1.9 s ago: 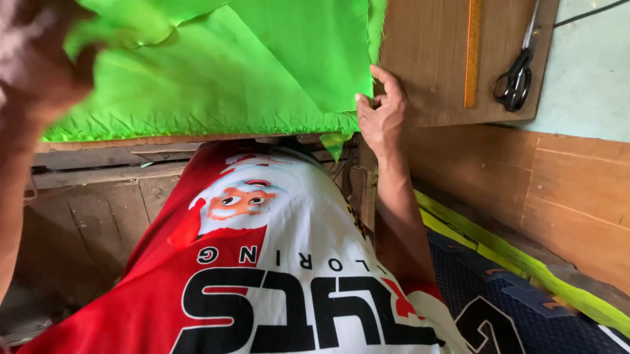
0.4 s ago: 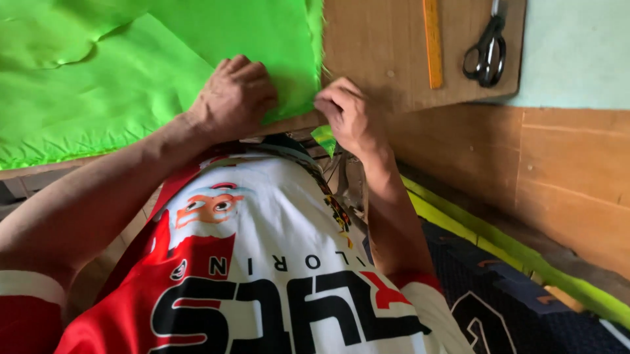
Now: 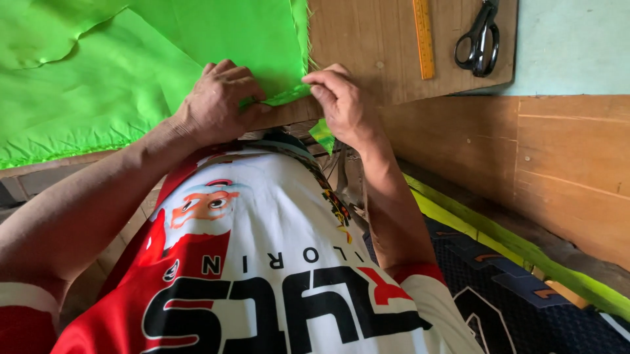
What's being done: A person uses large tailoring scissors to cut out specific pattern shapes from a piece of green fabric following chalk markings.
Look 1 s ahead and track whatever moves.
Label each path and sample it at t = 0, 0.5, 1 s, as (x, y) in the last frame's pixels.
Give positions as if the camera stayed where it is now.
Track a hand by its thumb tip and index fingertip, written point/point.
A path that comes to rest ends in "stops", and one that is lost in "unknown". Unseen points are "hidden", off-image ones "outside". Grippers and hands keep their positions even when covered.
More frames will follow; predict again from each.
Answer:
large green fabric sheet: (103, 88) (95, 87) (89, 86)
left hand: (266, 108)/(260, 102) (248, 97)/(245, 94) (260, 107)/(245, 99)
right hand: (313, 88)/(307, 81) (315, 94)/(317, 87) (319, 91)/(318, 87)

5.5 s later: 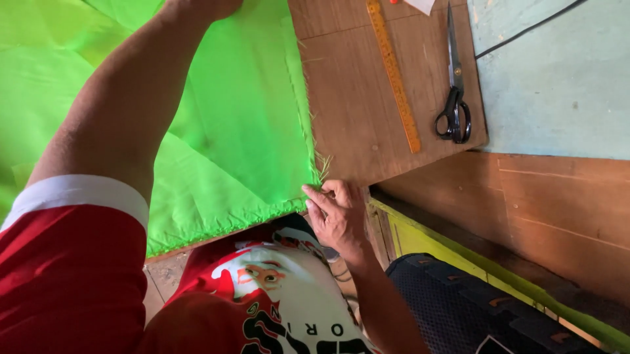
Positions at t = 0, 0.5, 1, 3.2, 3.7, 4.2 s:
large green fabric sheet: (49, 98) (36, 99) (110, 209) stops
cut green fabric piece with chalk lines: (226, 84) (226, 84) (226, 84) (231, 80) (213, 71) (184, 57)
right hand: (311, 199)/(302, 187) (312, 199)/(305, 187) (309, 205)/(308, 191) outside unknown

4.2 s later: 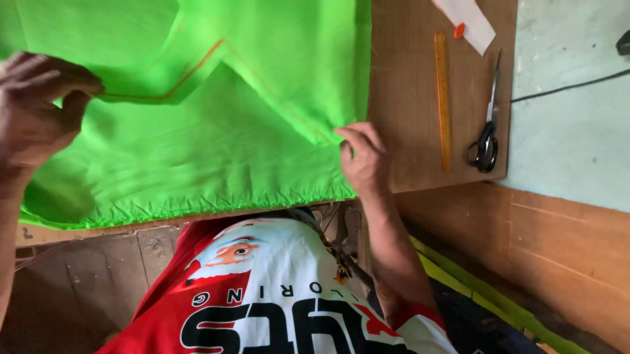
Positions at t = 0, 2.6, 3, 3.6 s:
large green fabric sheet: (187, 143) (210, 160) (212, 158) (202, 156)
cut green fabric piece with chalk lines: (266, 34) (283, 83) stops
right hand: (348, 138)/(338, 128) (351, 198)/(364, 194) (353, 191)/(352, 192) (342, 194)/(335, 195)

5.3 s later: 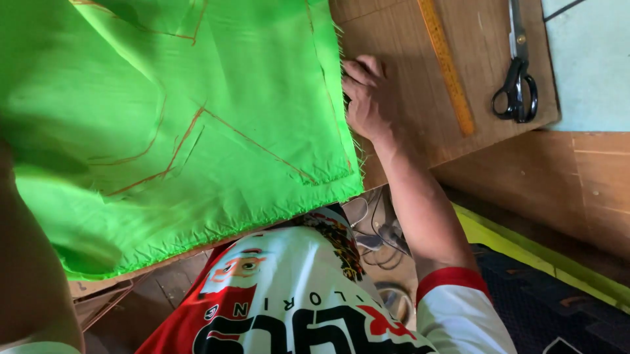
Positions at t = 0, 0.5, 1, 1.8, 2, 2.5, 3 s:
large green fabric sheet: (118, 113) (120, 107) (118, 114) (209, 185) (213, 189) (219, 188) (218, 194)
right hand: (358, 87)/(346, 84) (342, 92)/(335, 77) (339, 87)/(334, 71) (361, 191)/(360, 186) (362, 190)/(363, 188) (365, 191)/(365, 192) (366, 195)/(366, 190)

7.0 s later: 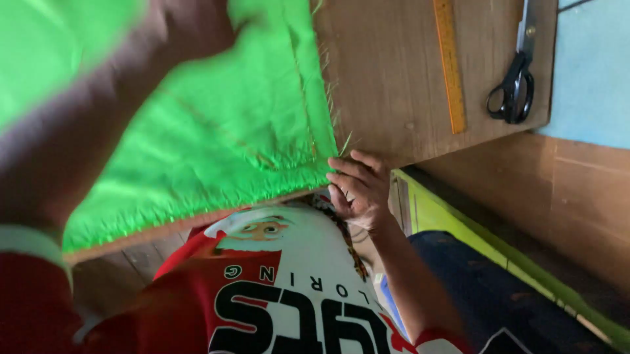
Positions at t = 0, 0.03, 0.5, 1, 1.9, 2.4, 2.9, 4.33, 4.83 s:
cut green fabric piece with chalk lines: (251, 84) (251, 84) (251, 84) (251, 84) hidden hidden (157, 17) stops
right hand: (330, 186)/(329, 178) (331, 186)/(329, 179) (334, 195)/(330, 184) (334, 199)/(329, 187) (267, 32)/outside outside outside outside outside

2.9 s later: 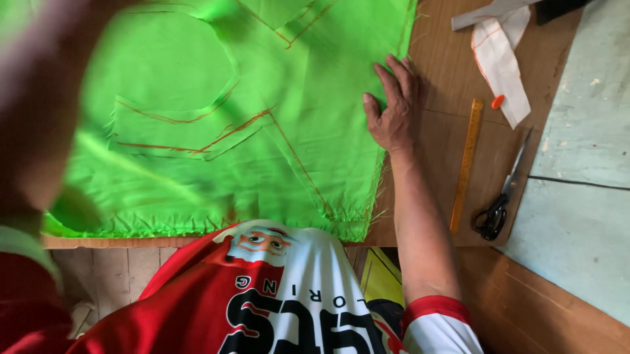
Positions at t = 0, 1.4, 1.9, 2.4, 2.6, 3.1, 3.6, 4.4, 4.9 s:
right hand: (366, 94)/(376, 66) (360, 20)/outside (362, 18)/outside (361, 22)/outside (361, 22)/outside (268, 117)/(272, 60) (269, 115)/(272, 61) (271, 113)/(274, 60) (272, 115)/(276, 57)

